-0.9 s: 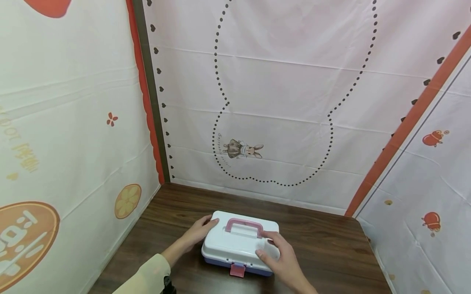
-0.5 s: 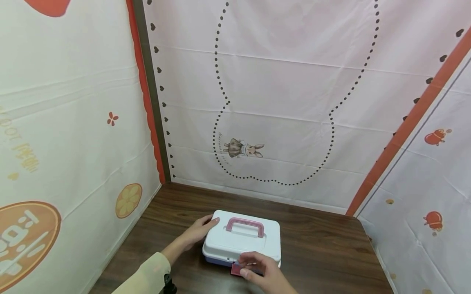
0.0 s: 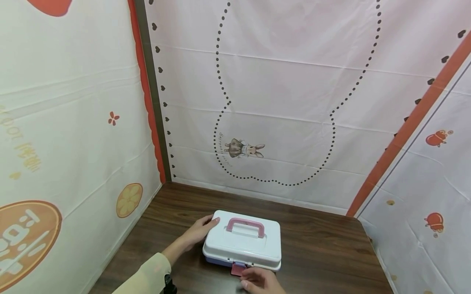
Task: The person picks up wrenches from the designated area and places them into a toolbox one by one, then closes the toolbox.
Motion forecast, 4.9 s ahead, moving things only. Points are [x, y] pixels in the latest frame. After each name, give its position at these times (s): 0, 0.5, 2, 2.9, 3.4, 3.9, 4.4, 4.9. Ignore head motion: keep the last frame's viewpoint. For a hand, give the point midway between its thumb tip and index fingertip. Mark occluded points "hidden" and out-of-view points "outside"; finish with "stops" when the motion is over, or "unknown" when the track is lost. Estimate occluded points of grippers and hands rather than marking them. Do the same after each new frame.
right hand: [239, 279] [245, 279] [238, 285] [237, 272] [238, 270] [238, 269] [237, 270] [237, 274]

